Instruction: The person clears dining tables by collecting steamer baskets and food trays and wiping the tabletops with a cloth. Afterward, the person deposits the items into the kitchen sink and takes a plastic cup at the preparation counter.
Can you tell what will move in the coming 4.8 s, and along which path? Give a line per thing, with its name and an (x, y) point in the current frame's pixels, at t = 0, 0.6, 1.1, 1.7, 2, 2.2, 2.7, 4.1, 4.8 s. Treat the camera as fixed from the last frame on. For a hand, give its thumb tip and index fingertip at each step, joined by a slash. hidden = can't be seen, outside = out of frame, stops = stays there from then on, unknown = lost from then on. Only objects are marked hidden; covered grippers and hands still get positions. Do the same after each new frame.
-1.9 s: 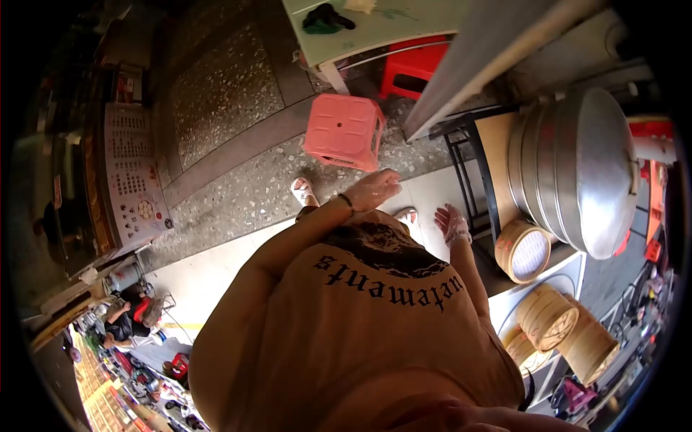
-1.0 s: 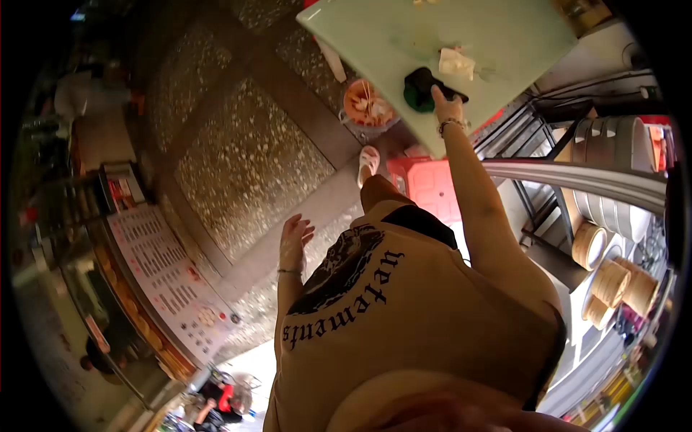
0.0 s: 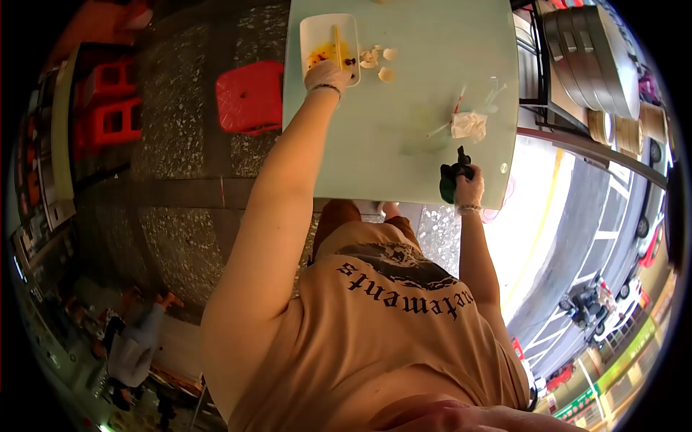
green and dark gray cloth: (454, 177) (475, 163) (473, 156) (473, 163) (475, 165) (478, 149) (421, 57) (370, 168) (343, 172)
white rectangular food tray: (330, 49) (330, 49) (330, 49) (330, 49) (330, 49) (326, 49) (291, 93) (367, 212) (374, 209)
pair of wooden chopsticks: (337, 46) (349, 74) (406, 247) hidden hidden hidden hidden hidden hidden
crumpled white tissue: (468, 126) (468, 126) (468, 126) (468, 126) (468, 126) (468, 126) (397, 55) (373, 197) (382, 220)
pile of eggshell pieces: (378, 62) (378, 62) (378, 62) (378, 62) (378, 62) (378, 62) (374, 59) hidden (389, 200)
small red and white wrapper: (458, 102) (458, 102) (458, 102) (458, 102) (458, 102) (458, 102) hidden (388, 190) (395, 206)
left hand: (347, 75)/(333, 77) (337, 110)/(328, 115) (397, 248)/(384, 251) (407, 225)/(403, 231) (302, 72)/(291, 71) (305, 60)/(299, 59) (274, 102)/(277, 103) (376, 240)/(371, 235) (380, 240)/(373, 237)
right hand: (462, 175)/(469, 166) (477, 161)/(487, 156) (473, 166)/(485, 155) (476, 177)/(487, 163) (476, 171)/(489, 157) (483, 149)/(494, 139) (415, 49)/(429, 35) (375, 186)/(358, 191) (347, 190)/(335, 195)

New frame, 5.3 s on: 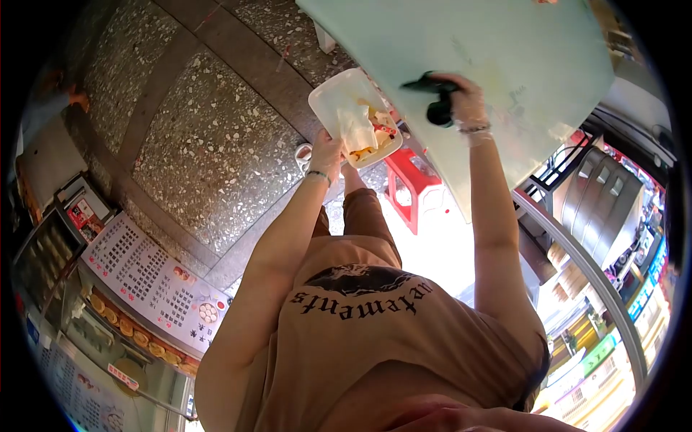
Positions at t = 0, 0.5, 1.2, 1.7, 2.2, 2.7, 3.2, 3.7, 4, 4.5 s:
green and dark gray cloth: (437, 97) (418, 128) (436, 175) (441, 168) (475, 182) (473, 159) outside hidden hidden hidden
white rectangular food tray: (355, 117) (363, 129) (366, 124) (371, 114) (335, 151) (242, 94) (104, 31) hidden hidden hidden
pile of eggshell pieces: (383, 122) (385, 148) hidden hidden hidden hidden hidden hidden hidden hidden
left hand: (345, 134)/(340, 126) (352, 146)/(351, 136) (350, 119)/(350, 120) (357, 117)/(358, 114) (323, 162)/(327, 142) (191, 140)/(197, 104) unknown
right hand: (451, 96)/(431, 80) (400, 133)/(391, 124) (454, 182)/(450, 162) (456, 175)/(455, 156) (488, 189)/(488, 172) (463, 153)/(482, 145) outside unknown

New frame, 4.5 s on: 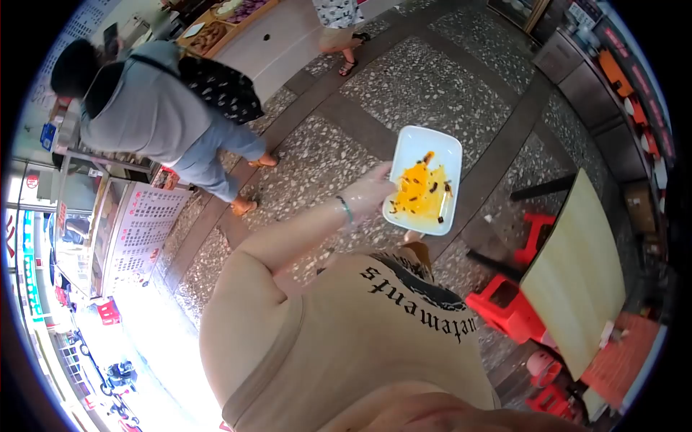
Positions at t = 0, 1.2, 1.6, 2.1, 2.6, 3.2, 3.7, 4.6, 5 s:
white rectangular food tray: (423, 180) outside outside outside outside outside outside hidden hidden
left hand: (399, 188)/(406, 169) outside outside outside outside outside outside unknown
right hand: (461, 318)/(463, 319) (522, 31)/(522, 34) outside outside outside outside outside outside unknown

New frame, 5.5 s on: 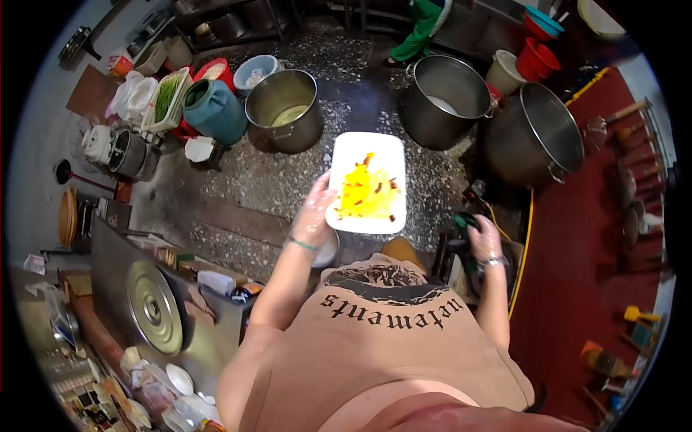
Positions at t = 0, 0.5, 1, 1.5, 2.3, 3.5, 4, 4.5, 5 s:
green and dark gray cloth: (463, 234) (396, 16) outside outside outside outside stops
white rectangular food tray: (367, 183) outside outside outside outside hidden hidden hidden hidden
left hand: (334, 190)/(335, 172) outside/(318, 2) outside outside outside outside outside stops
right hand: (472, 227)/(475, 216) (396, 17)/(395, 14) outside outside outside outside stops

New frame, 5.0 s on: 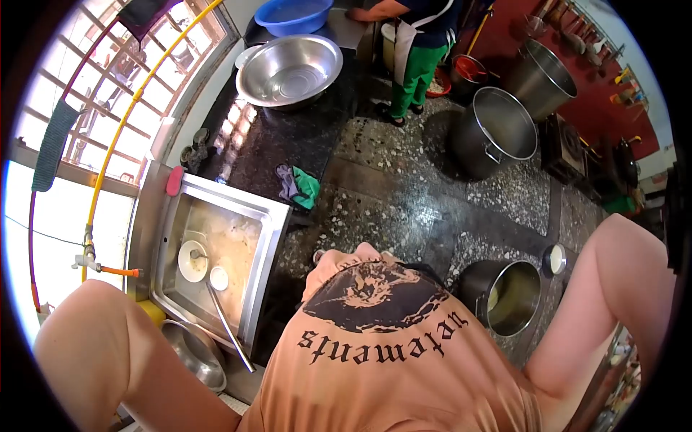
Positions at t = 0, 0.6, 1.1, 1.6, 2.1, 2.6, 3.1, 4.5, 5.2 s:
green and dark gray cloth: (298, 186) (298, 186) (298, 186) (297, 160) (448, 113) (524, 115) (597, 152) (641, 204) (649, 260)

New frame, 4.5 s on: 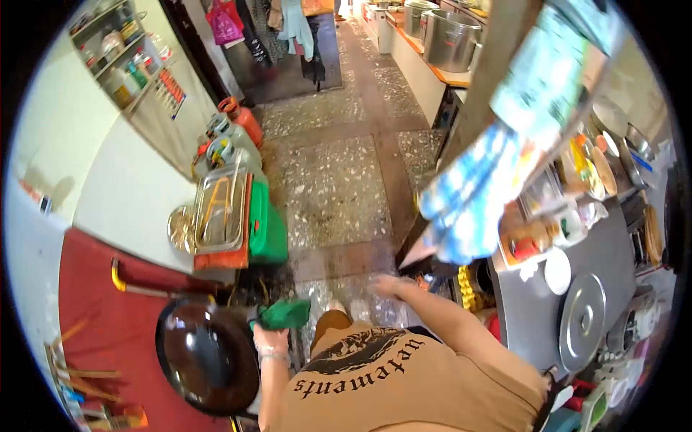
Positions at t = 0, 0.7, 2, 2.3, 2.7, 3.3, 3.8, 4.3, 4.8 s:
green and dark gray cloth: (281, 315) (375, 82) (498, 94) (498, 94) (498, 94) (498, 94) (498, 94) (498, 94) hidden
left hand: (264, 316)/(272, 312) (367, 66)/(369, 69) (451, 31)/(452, 36) (459, 18)/(467, 24) (487, 30)/(487, 36) (522, 37)/(521, 42) (520, 36)/(521, 39) (514, 20)/(516, 23) (493, 16)/(493, 17)
right hand: (377, 296)/(378, 292) (382, 67)/(377, 72) (484, 60)/(488, 63) (481, 55)/(483, 58) (509, 75)/(509, 78) (532, 50)/(531, 50) (518, 38)/(517, 38) (517, 22)/(514, 22) (491, 10)/(488, 12)

